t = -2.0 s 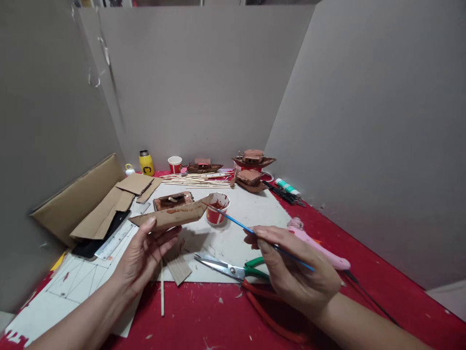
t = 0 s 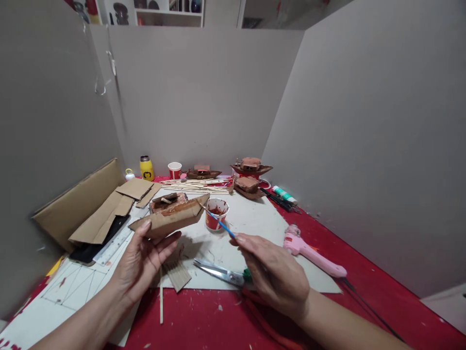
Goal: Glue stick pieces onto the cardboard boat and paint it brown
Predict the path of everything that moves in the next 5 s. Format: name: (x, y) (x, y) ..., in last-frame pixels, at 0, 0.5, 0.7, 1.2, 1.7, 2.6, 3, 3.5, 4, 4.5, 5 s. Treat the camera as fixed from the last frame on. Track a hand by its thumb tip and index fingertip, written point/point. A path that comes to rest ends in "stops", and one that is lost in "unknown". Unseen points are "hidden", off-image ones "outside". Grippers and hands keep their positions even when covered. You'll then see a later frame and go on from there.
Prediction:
cardboard model boat: (171, 214) (170, 213) (170, 212) (172, 215) (176, 217) (181, 220) (176, 220) (174, 219) (170, 216) stops
blue paintbrush: (236, 239) (237, 240) (244, 236) (232, 241) (204, 256) (205, 258) (235, 244) (225, 251) (238, 243) (221, 250) (239, 236)
left hand: (156, 222)/(158, 214) (153, 221)/(156, 213) (153, 220)/(156, 212) (157, 223)/(160, 213) (161, 226)/(168, 220) (158, 225)/(169, 219) (155, 224)/(164, 219) (153, 224)/(161, 218) stops
right hand: (245, 252)/(233, 239) (246, 255)/(238, 241) (249, 246)/(243, 232) (244, 257)/(236, 240) (221, 280)/(205, 264) (224, 278)/(205, 262) (245, 260)/(233, 243) (240, 265)/(226, 249) (247, 259)/(235, 242) (238, 265)/(221, 251) (248, 252)/(239, 236)

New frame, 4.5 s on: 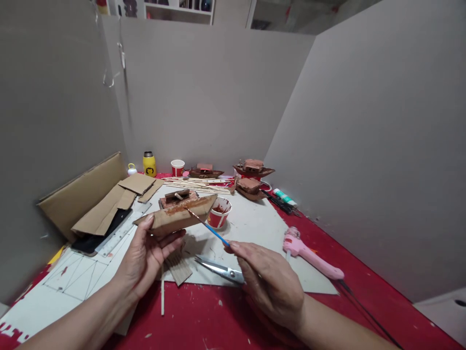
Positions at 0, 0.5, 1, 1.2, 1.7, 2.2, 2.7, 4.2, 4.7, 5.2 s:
cardboard model boat: (177, 212) (176, 209) (173, 211) (177, 213) (172, 208) (172, 202) (166, 202) (173, 211) (176, 213) (177, 214)
blue paintbrush: (227, 244) (245, 232) (244, 226) (228, 236) (248, 223) (268, 217) (266, 199) (242, 197) (272, 202) (265, 207)
left hand: (157, 217)/(162, 212) (152, 214)/(162, 211) (151, 215)/(159, 212) (156, 216)/(160, 212) (157, 215)/(158, 210) (153, 210)/(157, 197) (144, 203)/(153, 197) (151, 207)/(161, 206) (154, 210)/(164, 207) (156, 211)/(166, 209)
right hand: (242, 260)/(228, 245) (252, 248)/(246, 231) (254, 244)/(245, 228) (244, 251)/(231, 235) (258, 238)/(250, 221) (273, 239)/(280, 222) (273, 200)/(262, 200) (249, 193)/(248, 197) (291, 194)/(285, 200) (280, 201)/(276, 206)

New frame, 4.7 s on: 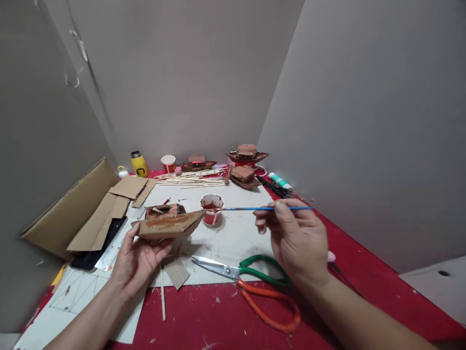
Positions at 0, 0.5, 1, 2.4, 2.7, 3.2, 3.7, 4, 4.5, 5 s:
blue paintbrush: (258, 209) (252, 214) (251, 232) (236, 249) (243, 243) (233, 243) (232, 240) (232, 245) (245, 234) (244, 238)
right hand: (276, 202)/(272, 204) (267, 208)/(264, 211) (259, 236)/(252, 229) (249, 260)/(236, 252) (249, 253)/(239, 244) (245, 256)/(232, 247) (248, 252)/(236, 244) (246, 256)/(233, 248) (254, 244)/(248, 235) (254, 247)/(244, 241)

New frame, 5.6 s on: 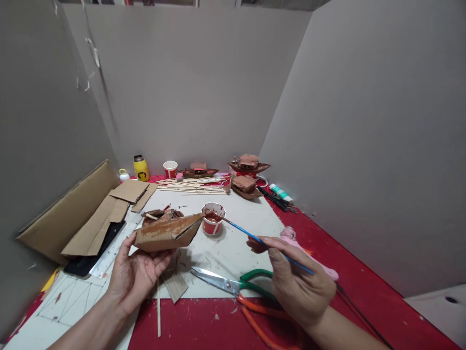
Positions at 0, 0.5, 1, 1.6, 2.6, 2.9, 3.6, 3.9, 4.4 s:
blue paintbrush: (259, 241) (263, 246) (253, 247) (228, 262) (206, 271) (222, 256) (210, 276) (233, 249) (239, 244)
left hand: (144, 234)/(156, 228) (145, 235)/(156, 229) (146, 235)/(155, 226) (148, 238)/(151, 227) (158, 243)/(163, 236) (154, 242)/(156, 231) (149, 239)/(156, 230) (148, 240)/(153, 233) (151, 242)/(157, 233)
right hand: (266, 250)/(260, 242) (268, 254)/(259, 245) (259, 255)/(252, 247) (245, 276)/(230, 267) (226, 289)/(209, 278) (235, 274)/(222, 265) (233, 291)/(215, 280) (243, 266)/(232, 253) (245, 257)/(236, 246)

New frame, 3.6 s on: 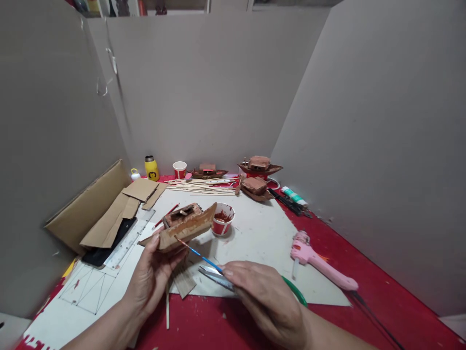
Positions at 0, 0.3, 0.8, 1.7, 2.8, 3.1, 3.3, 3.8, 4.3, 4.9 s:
blue paintbrush: (220, 270) (243, 247) (249, 242) (247, 246) (266, 224) (242, 212) (231, 210) (246, 210) (268, 239) (247, 253)
right hand: (244, 287)/(226, 274) (253, 264)/(242, 251) (256, 256)/(246, 244) (256, 260)/(245, 247) (270, 229)/(264, 225) (238, 211)/(236, 214) (228, 211)/(226, 216) (250, 207)/(246, 211) (279, 246)/(271, 236) (258, 263)/(250, 252)

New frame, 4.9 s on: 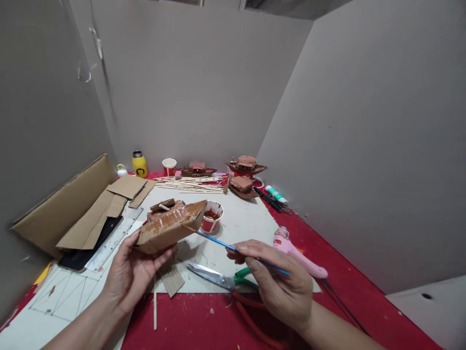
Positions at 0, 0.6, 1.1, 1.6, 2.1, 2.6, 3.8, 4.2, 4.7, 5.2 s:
blue paintbrush: (236, 250) (240, 251) (214, 264) (240, 252) (244, 252) (210, 267) (203, 276) (250, 244) (252, 247) (240, 264)
left hand: (144, 231)/(149, 219) (143, 232)/(149, 219) (147, 234)/(152, 222) (143, 232)/(149, 220) (143, 232)/(149, 220) (145, 235)/(152, 225) (153, 239)/(157, 228) (143, 234)/(148, 223) (138, 232)/(144, 220) (140, 231)/(147, 221)
right hand: (246, 259)/(239, 249) (249, 260)/(243, 251) (229, 275)/(216, 265) (250, 264)/(245, 255) (253, 261)/(248, 253) (225, 283)/(211, 274) (226, 290)/(207, 281) (255, 256)/(248, 245) (260, 259)/(254, 250) (258, 276)/(243, 268)

